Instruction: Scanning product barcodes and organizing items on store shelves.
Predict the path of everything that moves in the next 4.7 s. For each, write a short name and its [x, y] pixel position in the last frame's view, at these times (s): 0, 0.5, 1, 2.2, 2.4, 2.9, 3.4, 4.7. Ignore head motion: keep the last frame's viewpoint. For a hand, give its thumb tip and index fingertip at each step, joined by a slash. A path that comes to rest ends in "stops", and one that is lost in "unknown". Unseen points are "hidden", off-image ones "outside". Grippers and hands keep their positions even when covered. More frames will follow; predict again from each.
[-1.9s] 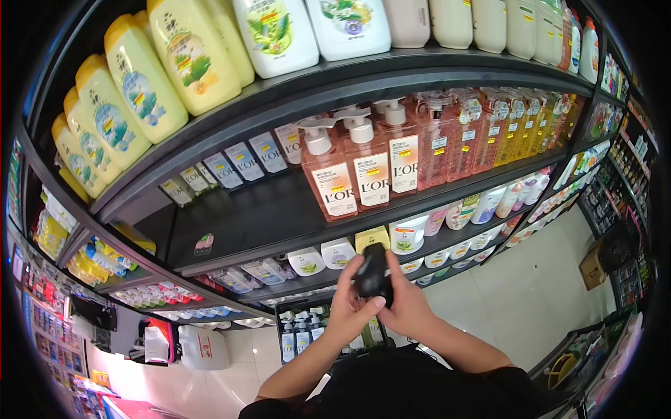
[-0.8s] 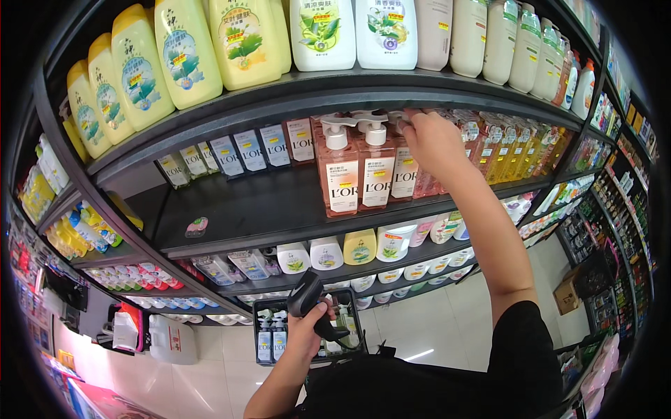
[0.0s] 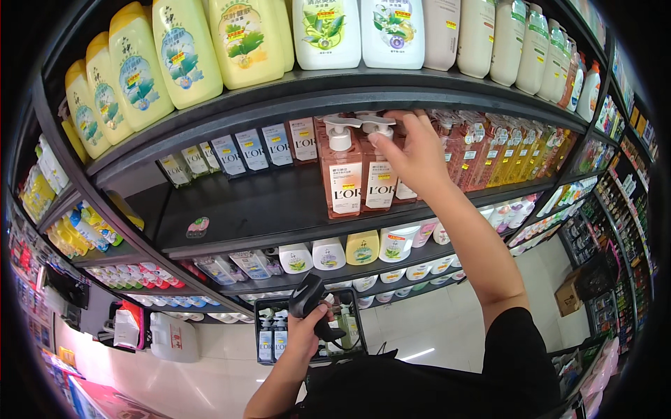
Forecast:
black barcode scanner: [309, 300] [319, 291] [408, 247] [408, 247] [358, 253] [372, 230] [377, 222] [427, 345]
pink L'Oreal pump bottle: [380, 176] [390, 180] [411, 178] [412, 168] stops
pink L'Oreal pump bottle: [344, 180] [344, 180] [344, 180] [344, 180] [342, 177] [373, 176] [380, 172] [383, 174]
left hand: [324, 308]/[320, 296] [336, 302]/[333, 291] [409, 269]/[400, 222] [408, 268]/[408, 230] [374, 263]/[350, 215] [382, 248]/[366, 202] [387, 242]/[363, 193] [349, 356]/[345, 355]
right hand: [378, 138]/[393, 118] [402, 132]/[401, 128] [433, 136]/[431, 129] [405, 200]/[415, 197] [403, 206]/[414, 203] [401, 207]/[412, 205] [396, 209]/[411, 205] [425, 357]/[431, 355]

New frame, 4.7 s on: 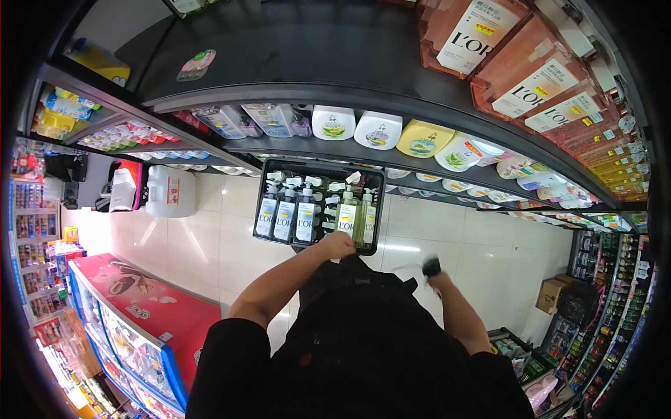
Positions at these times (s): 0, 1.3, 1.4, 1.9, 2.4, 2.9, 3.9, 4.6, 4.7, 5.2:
black barcode scanner: [431, 268] [406, 218] [406, 217] [433, 208] [437, 245] [379, 290] [407, 269] [411, 259] [414, 254] [431, 246]
pink L'Oreal pump bottle: hidden [385, 226] [386, 228] [388, 251] [332, 227] [338, 215] outside outside stops
left hand: [355, 254]/[350, 251] [375, 210]/[366, 201] [376, 214]/[368, 204] [372, 202]/[364, 169] [321, 195]/[375, 209] [330, 200]/[352, 223] [389, 19]/outside [388, 25]/[383, 10] [388, 27]/[385, 14] [366, 208]/[368, 207]
right hand: [424, 281]/[430, 280] [384, 241]/[398, 211] [380, 242]/[395, 209] [383, 245]/[395, 200] [405, 288]/[410, 237] [388, 316]/[389, 290] [395, 278]/[403, 279] [398, 268]/[403, 279] [400, 264]/[405, 274] [389, 320]/[396, 323]

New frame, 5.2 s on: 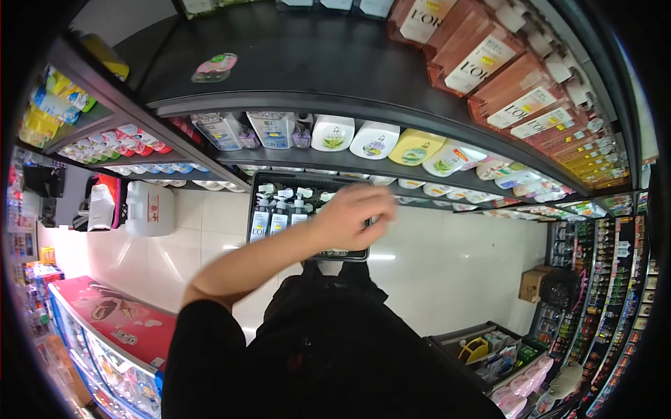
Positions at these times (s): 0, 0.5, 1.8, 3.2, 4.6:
black barcode scanner: [421, 248] [435, 239] [432, 224] [378, 250] [375, 248]
green L'Oreal pump bottle: [338, 227] [338, 224] [310, 289] [347, 181] outside
left hand: [375, 213]/[378, 211] [349, 241]/[322, 216] [309, 292]/[350, 280] [336, 168]/[356, 145] [272, 9]/outside
right hand: [386, 323]/[393, 325] [425, 252]/[431, 257] [393, 236]/[399, 220] [375, 276]/[375, 242] [365, 266]/[368, 243]

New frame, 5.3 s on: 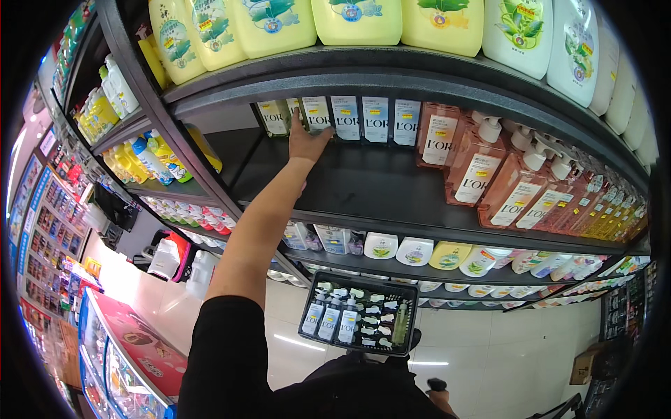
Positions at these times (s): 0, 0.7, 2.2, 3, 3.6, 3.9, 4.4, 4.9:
black barcode scanner: [436, 385] [434, 363] [473, 352] [481, 385] [479, 383] [482, 384] [467, 364] [430, 321]
green L'Oreal pump bottle: [401, 324] [401, 324] [401, 324] [401, 324] [402, 318] [401, 319] [405, 326] [365, 315]
left hand: [330, 130]/[295, 109] [334, 123]/[311, 113] [360, 335]/[348, 320] [412, 327]/[392, 325] [416, 321]/[393, 319] [416, 322]/[393, 318] [411, 325]/[405, 318] [337, 294]/[373, 291]
right hand: [425, 392]/[432, 392] [425, 372]/[430, 376] [465, 364]/[471, 367] [475, 390]/[479, 391] [475, 391]/[477, 389] [477, 391]/[480, 391] [460, 374]/[464, 373] [424, 336]/[428, 322]

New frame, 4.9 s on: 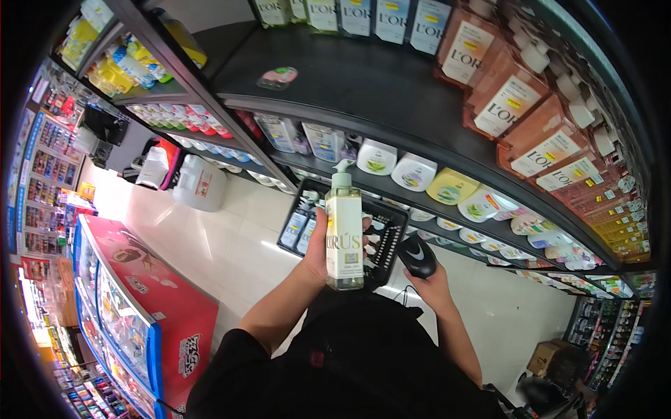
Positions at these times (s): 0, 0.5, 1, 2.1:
black barcode scanner: [416, 257] [331, 273] [282, 275] [388, 244]
green L'Oreal pump bottle: [344, 237] [272, 224] [254, 213] [261, 30]
left hand: [318, 207]/[359, 209] [228, 191]/[294, 190] [216, 169]/[260, 193] [276, 13]/[245, 8]
right hand: [406, 273]/[414, 257] [333, 297]/[340, 260] [285, 295]/[294, 268] [385, 260]/[391, 241]

